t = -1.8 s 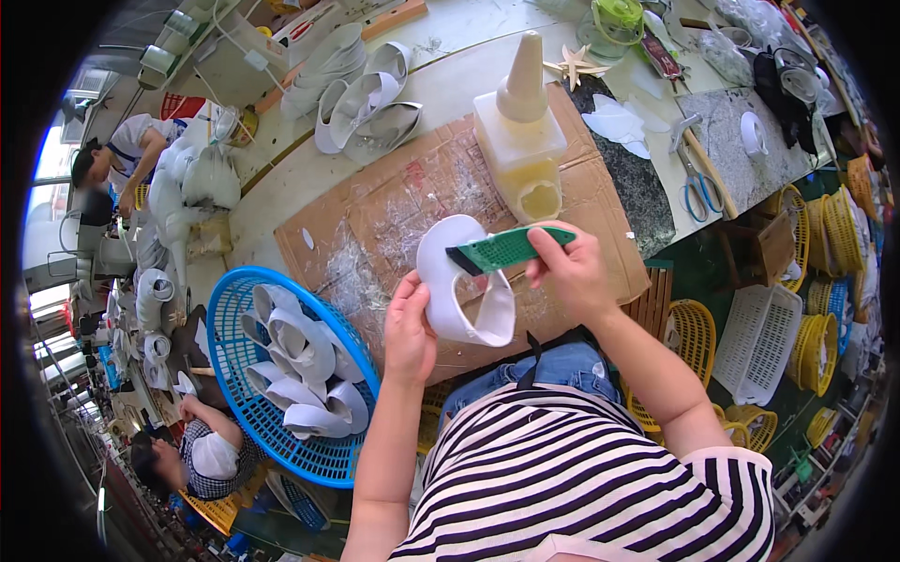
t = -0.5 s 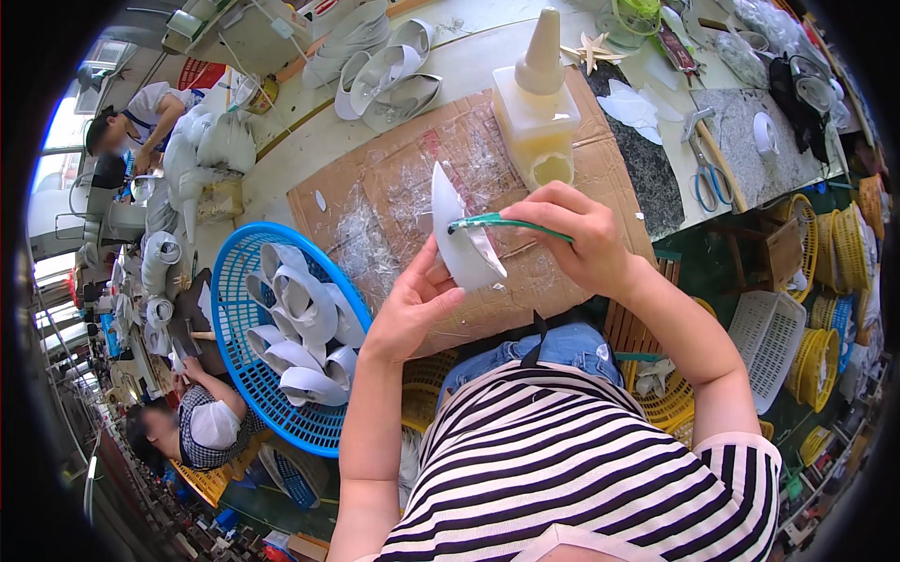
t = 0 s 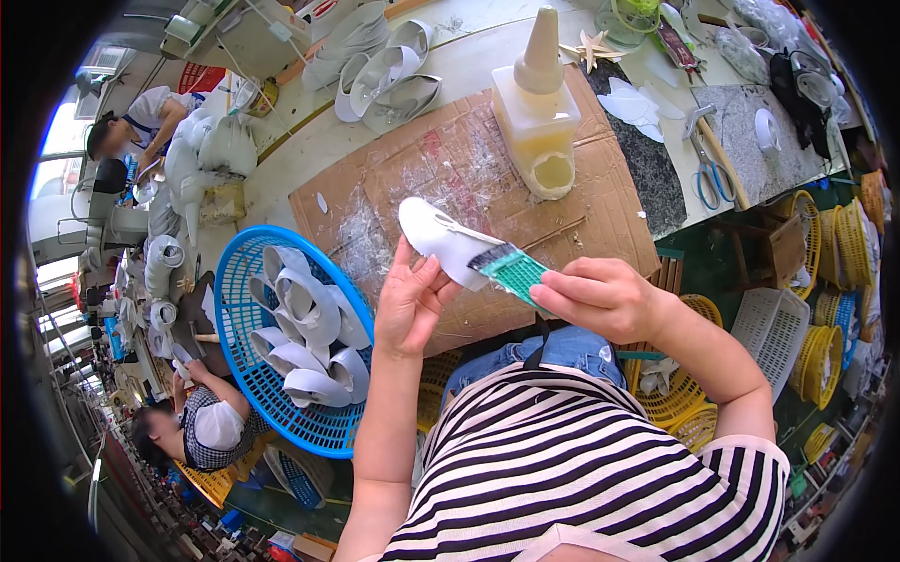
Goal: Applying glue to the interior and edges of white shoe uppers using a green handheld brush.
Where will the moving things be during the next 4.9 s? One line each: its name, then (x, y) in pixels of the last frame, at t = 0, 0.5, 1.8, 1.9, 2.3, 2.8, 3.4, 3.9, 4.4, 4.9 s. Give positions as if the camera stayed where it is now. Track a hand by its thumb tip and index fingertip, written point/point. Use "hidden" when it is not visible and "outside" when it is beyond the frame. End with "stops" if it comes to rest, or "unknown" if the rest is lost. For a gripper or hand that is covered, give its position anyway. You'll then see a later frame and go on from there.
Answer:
green glue brush: (520, 275) (582, 178) (553, 202) (554, 171) (584, 181) (541, 229) (518, 263) (516, 274) stops
white shoe upper: (449, 244) (456, 227) (456, 212) (458, 216) (452, 200) (481, 224) (474, 290) (470, 289) (465, 290) (452, 287)
left hand: (432, 260)/(423, 221) (421, 243)/(436, 223) (410, 231)/(434, 215) (416, 236)/(437, 217) (441, 235)/(441, 207) (468, 257)/(467, 240) (456, 317)/(468, 299) (441, 289)/(460, 301) (451, 309)/(455, 303) (444, 319)/(442, 300)
right hand: (564, 309)/(541, 292) (591, 184)/(586, 176) (580, 209)/(571, 195) (583, 185)/(573, 171) (599, 185)/(592, 177) (560, 226)/(555, 218) (531, 275)/(522, 257) (522, 282)/(519, 273) (527, 276)/(524, 269) (528, 273)/(524, 268)

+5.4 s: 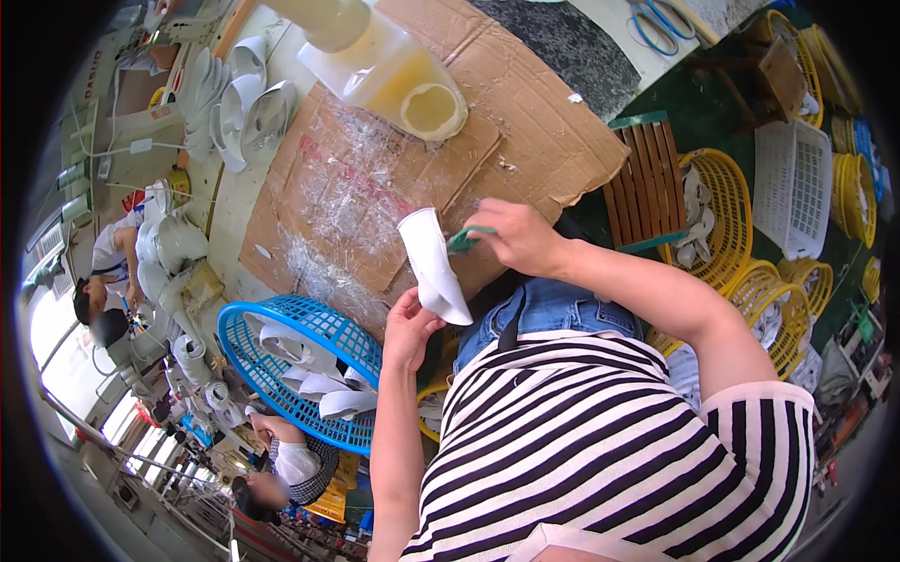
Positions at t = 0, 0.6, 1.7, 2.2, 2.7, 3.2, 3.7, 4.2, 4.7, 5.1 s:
green glue brush: (465, 236) (476, 116) (426, 195) (410, 190) (440, 251) (440, 235) (394, 218) (457, 196) (457, 154) (445, 180)
white shoe upper: (432, 267) (398, 228) (414, 211) (407, 224) (410, 222) (406, 224) (407, 225) (400, 218) (237, 392) (278, 352)
left hand: (430, 299)/(428, 285) (392, 279)/(395, 263) (416, 260)/(407, 235) (399, 261)/(373, 235) (399, 265)/(368, 249) (398, 262)/(372, 246) (400, 262)/(381, 238) (388, 252)/(371, 234) (263, 415)/(244, 410) (301, 355)/(292, 352)
right hand: (478, 227)/(470, 220) (494, 117)/(488, 107) (436, 191)/(432, 184) (422, 197)/(416, 186) (471, 244)/(440, 242) (457, 241)/(446, 235) (416, 226)/(405, 221) (477, 180)/(471, 179) (470, 139)/(468, 141) (452, 166)/(453, 166)

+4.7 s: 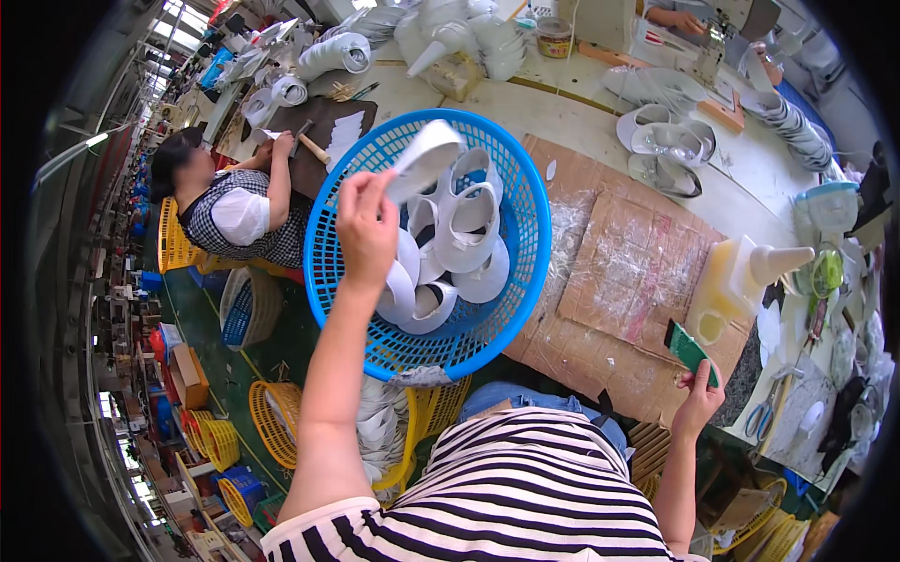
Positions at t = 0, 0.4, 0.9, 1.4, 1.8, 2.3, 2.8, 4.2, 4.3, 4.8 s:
green glue brush: (690, 353) (677, 352) (665, 352) (661, 359) (655, 346) (664, 358) (667, 357) (702, 354) (720, 345) (715, 357)
white shoe upper: (422, 159) (420, 187) hidden hidden hidden hidden hidden hidden hidden hidden
bunch of white shoe uppers: (657, 152) (657, 152) (657, 152) (640, 137) (615, 198) stops
white shoe upper: (693, 140) (693, 140) (693, 140) (693, 140) (693, 140) (701, 130) (657, 289) (642, 280) (631, 280) (625, 311)
left hand: (386, 196)/(396, 169) (425, 218)/(425, 206) (607, 164)/(615, 135) (636, 143)/(659, 129) (599, 208)/(625, 195) (691, 133)/(691, 128) (660, 270)/(677, 278) (631, 279)/(637, 275) (621, 282)/(628, 277) (617, 287)/(623, 293)
right hand: (707, 361)/(698, 356) (693, 357)/(685, 353) (679, 360)/(673, 358) (674, 364)/(667, 364) (670, 351)/(662, 350) (676, 364)/(669, 362) (675, 355)/(672, 343) (726, 351)/(714, 344) (731, 352)/(724, 346) (728, 357)/(721, 355)

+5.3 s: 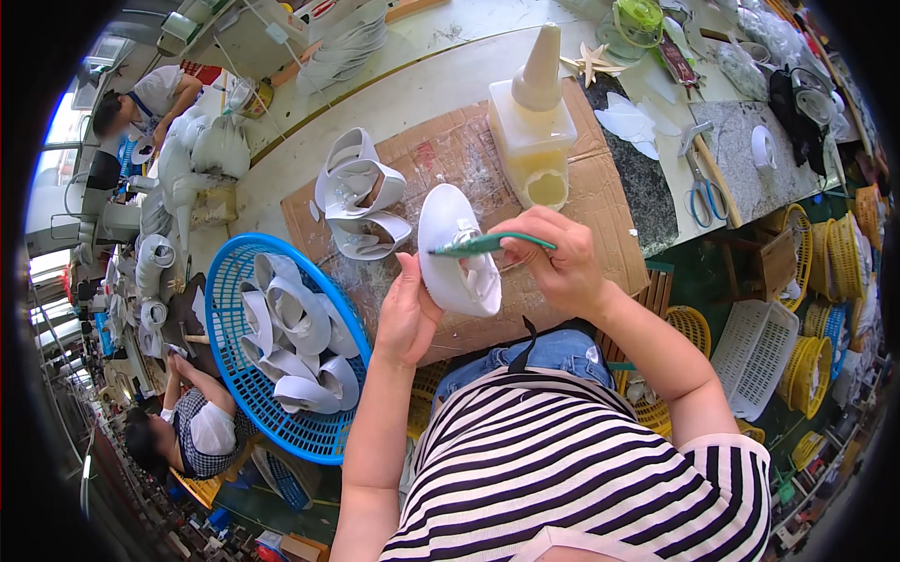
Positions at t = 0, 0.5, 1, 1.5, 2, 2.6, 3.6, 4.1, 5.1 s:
green glue brush: (487, 243) (504, 304) (510, 285) (503, 284) (508, 268) (570, 206) (568, 248) (514, 235) (511, 255)
white shoe upper: (457, 251) (437, 245) (429, 239) (428, 243) (430, 244) (453, 255) (433, 213) (465, 223) (464, 275)
left hand: (403, 253)/(447, 239) (407, 257)/(422, 227) (405, 256)/(405, 223) (405, 259)/(411, 225) (397, 260)/(420, 232) (422, 272)/(423, 232) (412, 239)/(411, 209) (451, 253)/(452, 237) (456, 293)/(462, 274)
right hand: (508, 240)/(498, 227) (540, 319)/(514, 302) (542, 297)/(528, 279) (536, 300)/(527, 284) (544, 280)/(534, 265) (591, 197)/(581, 199) (578, 269)/(572, 256) (526, 249)/(517, 234) (516, 264)/(514, 253)

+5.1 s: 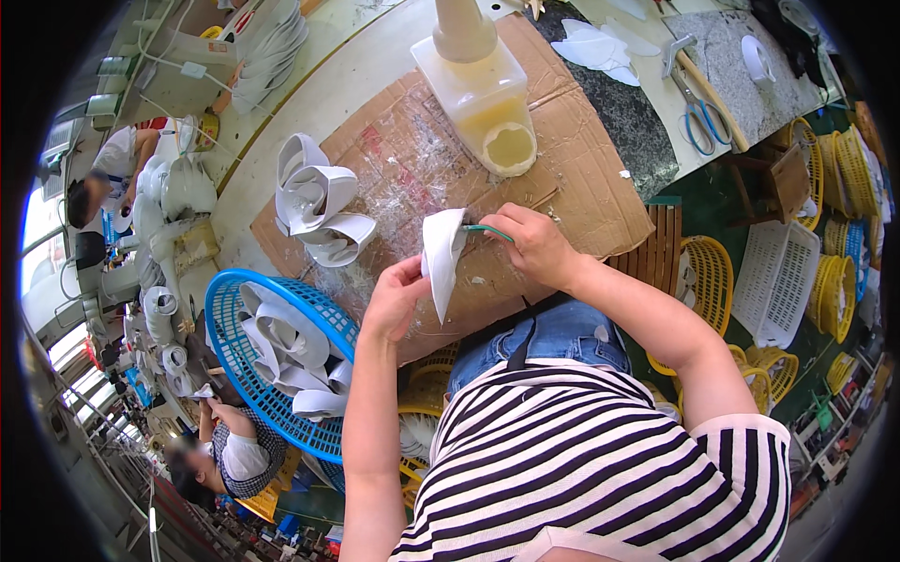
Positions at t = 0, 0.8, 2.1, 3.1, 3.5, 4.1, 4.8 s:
green glue brush: (485, 229) (489, 257) (550, 182) (535, 177) (533, 174) (533, 174) (541, 166)
white shoe upper: (443, 259) (458, 268) (481, 236) (486, 234) (487, 235) (497, 235) (495, 242)
left hand: (437, 280)/(441, 257) (455, 304)/(441, 300) (476, 260)/(465, 228) (482, 263)/(473, 234) (489, 266)/(478, 237) (493, 273)/(485, 247) (476, 265)/(469, 238)
right hand: (492, 237)/(488, 227) (495, 257)/(487, 249) (566, 167)/(559, 172) (570, 181)/(540, 149) (555, 208)/(553, 196) (512, 221)/(518, 223) (556, 186)/(557, 168)

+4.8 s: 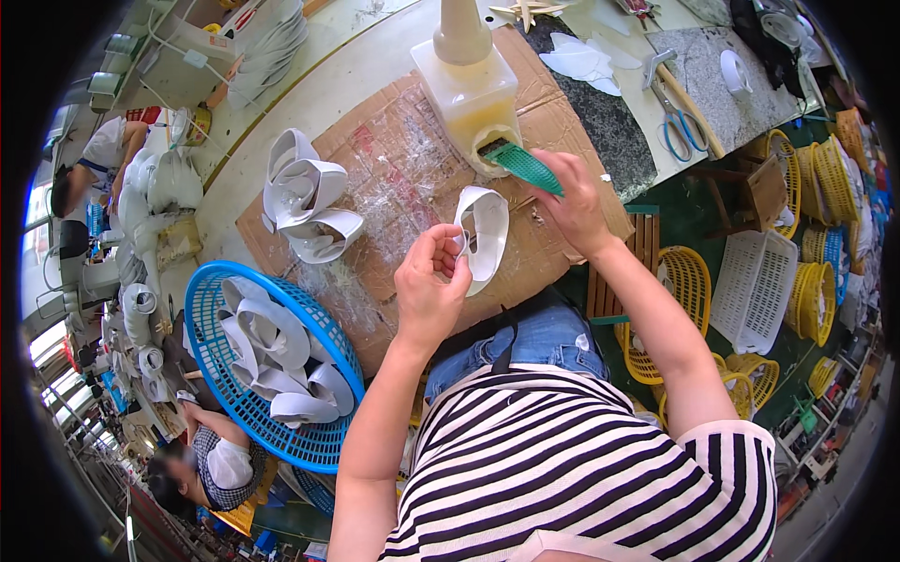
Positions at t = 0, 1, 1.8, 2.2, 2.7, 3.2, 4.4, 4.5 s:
green glue brush: (526, 167) (498, 206) (519, 219) (484, 213) (445, 276) (485, 241) (461, 268) (467, 267)
white shoe upper: (481, 237) (480, 235) (451, 246) (441, 256) (445, 255) (441, 254) stops
left hand: (462, 260)/(456, 233) (464, 263)/(459, 236) (424, 274)/(404, 250) (411, 274)/(399, 248) (419, 283)/(407, 256) (412, 281)/(401, 250) (408, 274)/(400, 250) (408, 275)/(400, 251)
right hand: (540, 187)/(540, 169) (507, 208)/(498, 200) (541, 209)/(529, 214) (508, 209)/(497, 205) (468, 291)/(454, 275) (511, 241)/(506, 232) (481, 273)/(475, 265) (481, 261)/(478, 255)

